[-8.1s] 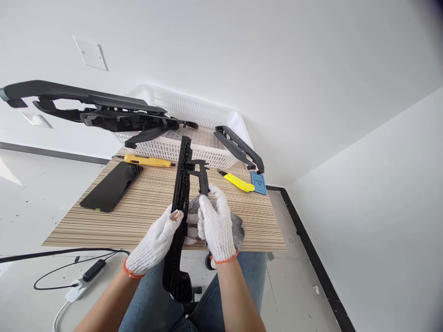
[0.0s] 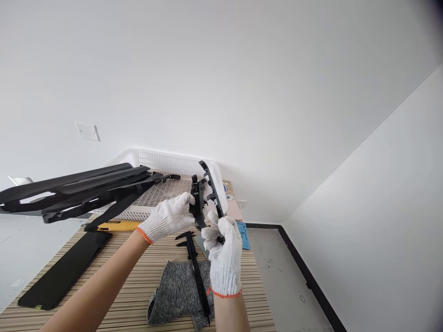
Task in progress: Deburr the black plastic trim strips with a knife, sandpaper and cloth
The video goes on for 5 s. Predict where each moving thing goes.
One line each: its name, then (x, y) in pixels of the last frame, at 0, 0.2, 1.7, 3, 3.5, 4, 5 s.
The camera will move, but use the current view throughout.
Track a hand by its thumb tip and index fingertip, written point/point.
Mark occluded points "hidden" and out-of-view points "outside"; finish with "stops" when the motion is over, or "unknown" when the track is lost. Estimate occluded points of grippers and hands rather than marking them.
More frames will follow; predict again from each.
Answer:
smartphone in pale pink case: (233, 208) (233, 208) hidden (260, 217) (258, 217) stops
short curved black trim strip: (213, 190) (203, 204) (201, 193) stops
left hand: (193, 217)/(190, 205) (190, 212)/(194, 195) (163, 257)/(162, 248) (166, 254)/(164, 245) unknown
right hand: (218, 217)/(220, 223) (209, 214)/(205, 216) (224, 208)/(234, 203) (270, 215)/(256, 205) (269, 215)/(254, 205) stops

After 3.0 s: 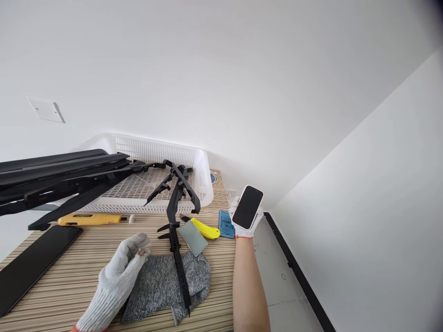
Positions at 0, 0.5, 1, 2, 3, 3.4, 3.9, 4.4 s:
smartphone in pale pink case: (247, 207) (245, 207) (245, 206) (243, 206) (242, 207) (241, 206) (239, 205) (238, 202)
right hand: (257, 205)/(243, 195) (256, 205)/(241, 195) (256, 205)/(241, 195) (255, 204)/(239, 196) (253, 205)/(237, 196) (252, 204)/(237, 199) (249, 202)/(236, 196) (246, 199)/(232, 195)

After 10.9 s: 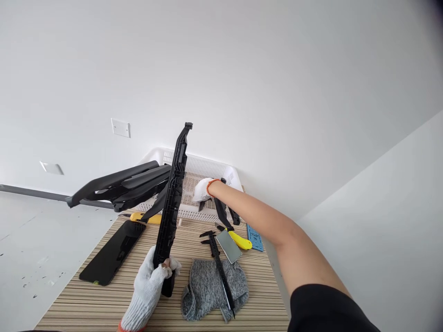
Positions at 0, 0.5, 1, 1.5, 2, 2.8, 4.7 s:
long black plastic trim strip: (172, 205) (174, 205) (173, 204) (183, 211) (187, 220) (184, 224) (181, 224)
black caliper: (220, 267) (220, 267) (220, 267) (218, 251) (216, 247) (228, 166) (215, 164)
thin notched black trim strip: (203, 202) (218, 203) (234, 204) stops
left hand: (170, 264)/(165, 266) (171, 263)/(167, 266) (170, 264)/(166, 264) (180, 260)/(173, 262) (180, 267)/(175, 262) (177, 272)/(174, 257) (175, 273)/(175, 255)

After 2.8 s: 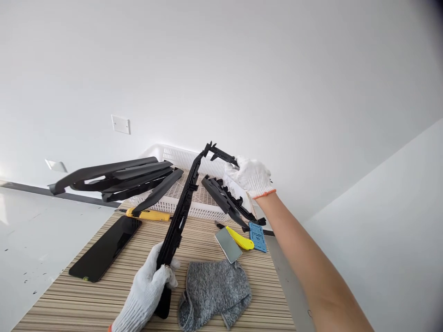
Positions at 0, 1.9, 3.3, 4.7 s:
black caliper: (227, 159) (214, 158) (208, 166) (202, 176)
right hand: (229, 164)/(235, 168) (214, 162)/(224, 166) (214, 168)/(218, 175) (213, 176)/(213, 185)

